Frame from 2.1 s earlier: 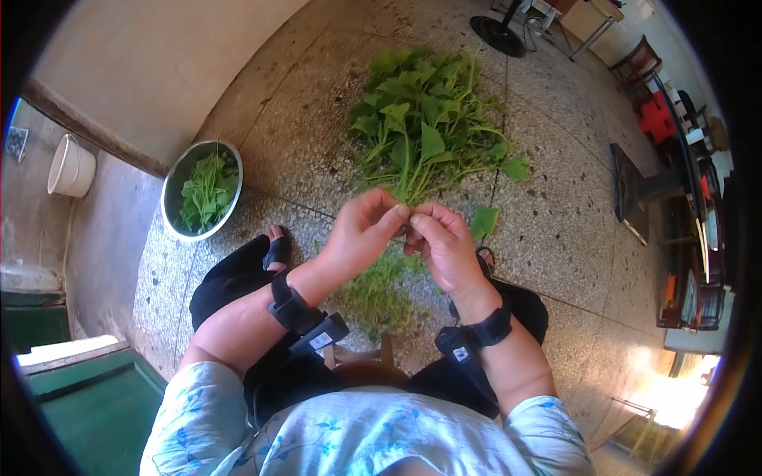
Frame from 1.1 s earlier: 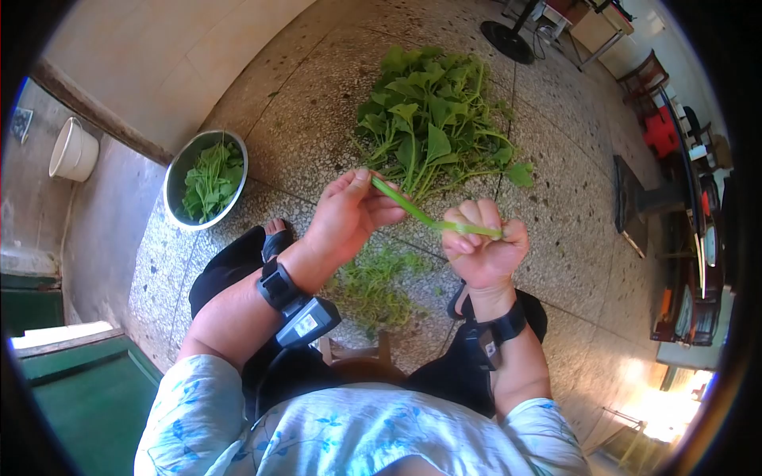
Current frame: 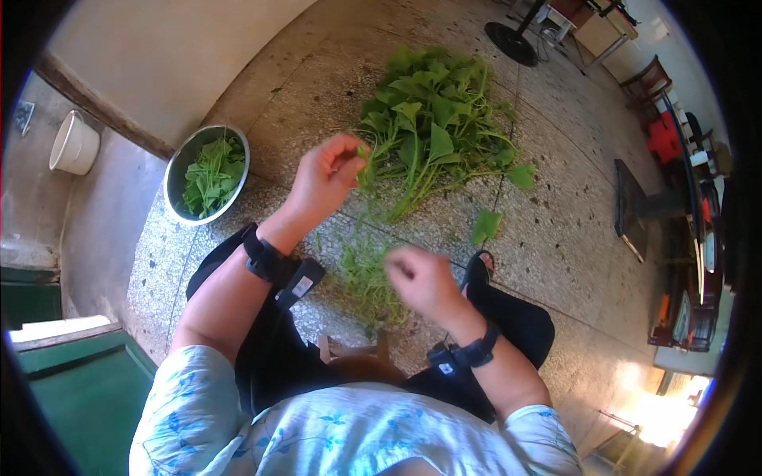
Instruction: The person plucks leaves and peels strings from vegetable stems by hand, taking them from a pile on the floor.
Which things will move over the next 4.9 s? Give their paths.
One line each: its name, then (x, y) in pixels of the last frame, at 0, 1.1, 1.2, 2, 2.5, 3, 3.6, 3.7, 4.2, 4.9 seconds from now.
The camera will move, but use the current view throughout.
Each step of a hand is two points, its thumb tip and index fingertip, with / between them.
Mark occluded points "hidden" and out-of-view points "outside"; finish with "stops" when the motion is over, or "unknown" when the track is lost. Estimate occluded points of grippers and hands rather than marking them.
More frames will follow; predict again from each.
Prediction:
leafy green vegetable stem: (368, 176) (417, 205) (417, 201) (386, 196) (325, 157) (404, 217) (415, 207) (414, 206) (410, 194) (366, 177)
left hand: (361, 162)/(365, 152) (410, 191)/(417, 186) (404, 181)/(413, 177) (307, 120)/(326, 117) (316, 142)/(321, 126) (391, 221)/(397, 212) (407, 220)/(406, 209) (413, 217)/(409, 209) (384, 175)/(387, 171) (293, 120)/(297, 123)
right hand: (389, 271)/(390, 256) (429, 212)/(424, 212) (436, 209)/(431, 209) (493, 205)/(494, 214) (448, 225)/(446, 229) (412, 216)/(405, 210) (431, 207)/(423, 205) (429, 206)/(421, 205) (444, 197)/(438, 193) (486, 215)/(483, 216)

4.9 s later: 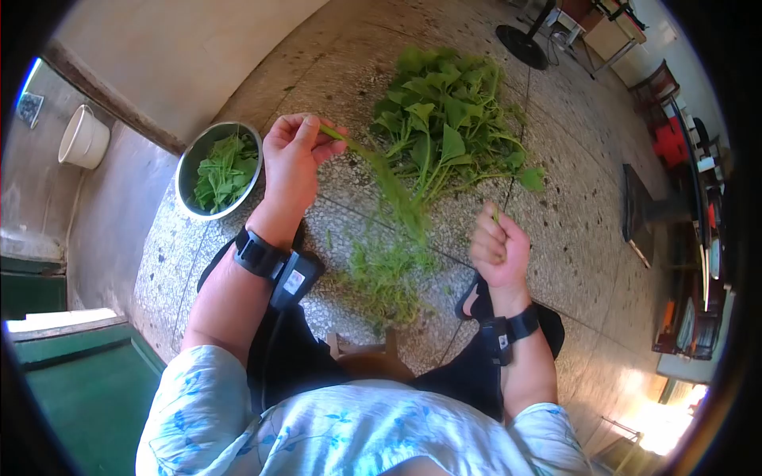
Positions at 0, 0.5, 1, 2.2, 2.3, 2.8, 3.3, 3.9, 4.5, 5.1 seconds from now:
leafy green vegetable stem: (383, 174) (412, 201) (407, 196) (439, 195) (438, 201) (441, 208) (425, 216) (424, 224) (416, 211) (426, 214)
left hand: (312, 116)/(316, 119) (367, 140)/(380, 140) (398, 176)/(404, 177) (408, 201)/(418, 194) (406, 203)/(419, 194) (419, 215)/(424, 209) (421, 206)/(422, 203) (421, 211)/(427, 208) (415, 193)/(409, 188) (427, 214)/(423, 205)
right hand: (499, 213)/(497, 215) (426, 220)/(411, 218) (417, 220)/(412, 224) (462, 194)/(454, 198) (460, 195)/(451, 198) (455, 209)/(447, 213) (435, 217)/(435, 215) (441, 220)/(438, 222) (425, 223)/(426, 220) (429, 227)/(426, 232)

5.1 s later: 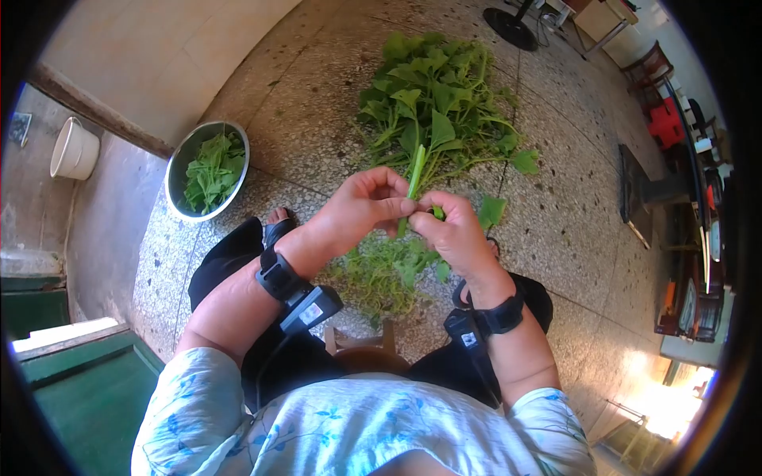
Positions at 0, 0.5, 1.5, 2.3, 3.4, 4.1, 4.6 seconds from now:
leafy green vegetable stem: (411, 205) (415, 217) (424, 205) (418, 193) (369, 150) (407, 192) (397, 189)
left hand: (411, 205)/(407, 196) (345, 176)/(338, 164) (408, 210)/(421, 198) (395, 173)/(402, 168) (319, 118)/(323, 115) (396, 173)/(392, 169) (367, 152)/(366, 153)
right hand: (414, 218)/(412, 223) (423, 178)/(397, 184) (431, 209)/(428, 210) (438, 197)/(428, 200) (416, 285)/(415, 274) (418, 221)/(424, 218) (450, 230)/(449, 207)

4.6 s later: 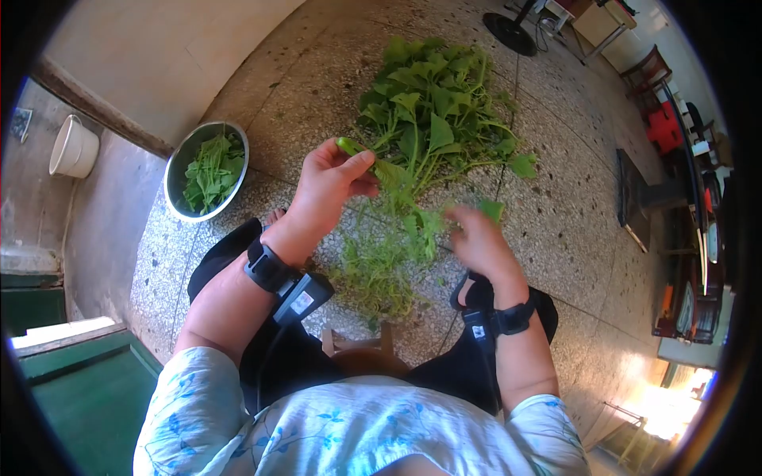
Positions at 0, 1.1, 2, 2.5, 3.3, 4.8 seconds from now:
leafy green vegetable stem: (396, 190) (409, 203) (410, 217) (410, 202) (422, 203) (411, 197)
left hand: (368, 153)/(367, 155) (376, 205)/(376, 197) (398, 212)/(398, 202) (400, 200)/(402, 193) (399, 220)/(406, 210) (414, 192)/(413, 191)
right hand: (449, 232)/(448, 209) (425, 218)/(415, 225) (424, 243)/(427, 234) (416, 211)/(416, 206) (434, 209)/(437, 209) (420, 219)/(427, 220)

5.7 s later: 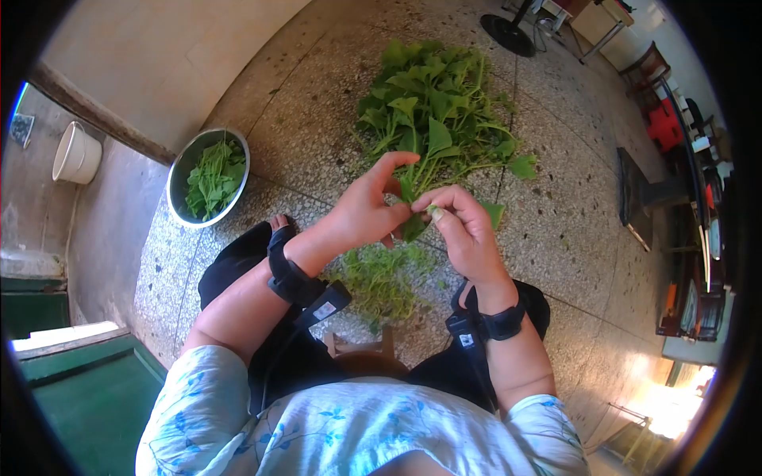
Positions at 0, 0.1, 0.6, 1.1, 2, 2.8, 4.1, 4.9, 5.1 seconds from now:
leafy green vegetable stem: (412, 214) (415, 212) (408, 198) (410, 177) (412, 185) (412, 196) (417, 183) (440, 190) (438, 189)
left hand: (411, 204)/(417, 182) (415, 203)/(424, 180) (395, 178)/(404, 167) (379, 152)/(383, 141) (383, 166)/(379, 156) (406, 204)/(406, 203) (408, 175)/(411, 159) (398, 190)/(396, 180) (414, 196)/(417, 175)
right hand: (436, 214)/(433, 215) (441, 206)/(437, 209) (458, 210)/(452, 215) (426, 202)/(424, 191) (424, 203)/(416, 203) (440, 201)/(434, 207) (421, 194)/(416, 194) (446, 177)/(437, 188) (444, 181)/(432, 191)

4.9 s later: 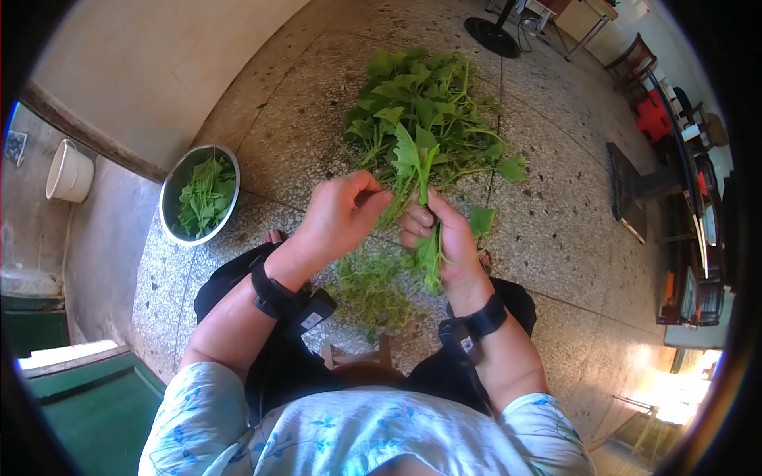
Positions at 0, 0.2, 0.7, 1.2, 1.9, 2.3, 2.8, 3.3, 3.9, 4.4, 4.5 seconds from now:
leafy green vegetable stem: (425, 202) (423, 201) (418, 204) (423, 205) (437, 206) (423, 202) (416, 197) (427, 214) (410, 206) (416, 216) (415, 218)
left hand: (384, 204)/(381, 194) (399, 210)/(402, 189) (397, 214)/(403, 199) (411, 221)/(411, 215) (382, 194)/(377, 194) (410, 218)/(411, 204) (399, 210)/(404, 202) (414, 227)/(414, 210) (386, 189)/(387, 179) (399, 219)/(406, 208) (394, 217)/(401, 208)
right hand: (431, 189)/(423, 201) (429, 193)/(418, 203) (422, 198)/(418, 204) (428, 202)/(424, 204) (444, 195)/(438, 204) (433, 199)/(424, 210) (417, 210)/(416, 207) (428, 218)/(430, 221) (434, 218)/(433, 218) (426, 213)/(417, 213) (425, 215)/(417, 213)

